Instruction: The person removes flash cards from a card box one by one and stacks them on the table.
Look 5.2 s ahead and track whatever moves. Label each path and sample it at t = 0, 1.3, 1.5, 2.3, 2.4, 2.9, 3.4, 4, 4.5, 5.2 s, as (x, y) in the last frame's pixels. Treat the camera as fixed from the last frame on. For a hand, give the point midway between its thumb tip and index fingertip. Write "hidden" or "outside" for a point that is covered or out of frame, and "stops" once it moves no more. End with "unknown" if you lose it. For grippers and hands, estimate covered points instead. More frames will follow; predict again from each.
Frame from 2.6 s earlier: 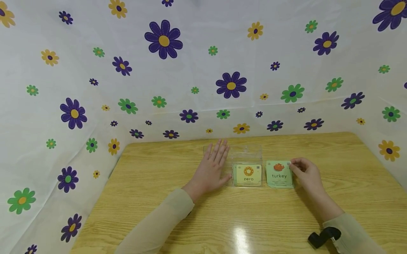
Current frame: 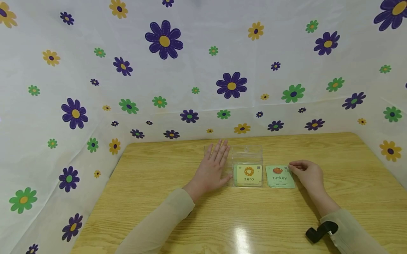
green turkey flash card: (280, 176) (272, 182) stops
right hand: (278, 163) (277, 163) (277, 163) (271, 164) (270, 164) (265, 164) (259, 163) (254, 163) (250, 163) (249, 165)

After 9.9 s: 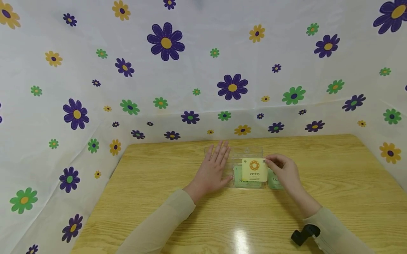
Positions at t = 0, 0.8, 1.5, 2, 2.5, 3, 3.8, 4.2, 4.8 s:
yellow zero flash card: (254, 170) (261, 173) (268, 175) (273, 174) (277, 173) (280, 174) stops
right hand: (255, 157) (261, 159) (267, 160) (271, 159) (276, 159) (278, 160) (279, 163) stops

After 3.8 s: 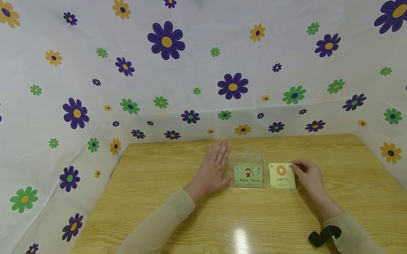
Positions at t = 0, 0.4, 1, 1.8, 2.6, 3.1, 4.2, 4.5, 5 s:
right hand: (279, 162) (279, 162) (278, 163) (279, 162) (279, 162) (278, 162) (271, 161) (268, 161) (265, 162)

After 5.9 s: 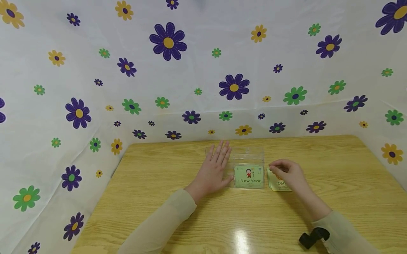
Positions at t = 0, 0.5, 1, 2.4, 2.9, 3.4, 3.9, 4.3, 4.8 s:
right hand: (260, 164) (257, 165) (255, 165) stops

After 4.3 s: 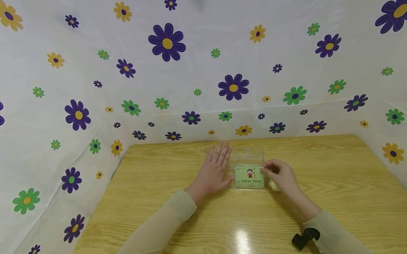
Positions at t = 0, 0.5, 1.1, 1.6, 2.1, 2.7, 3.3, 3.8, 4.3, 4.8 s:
green New Year flash card: (251, 176) (251, 176) (251, 175) (252, 173) (253, 170) (255, 169) (259, 169) (264, 170) (269, 170) (274, 171)
right hand: (252, 166) (252, 165) (253, 165) (253, 163) (254, 161) (257, 158) (261, 158) (265, 158) (268, 158) (273, 158)

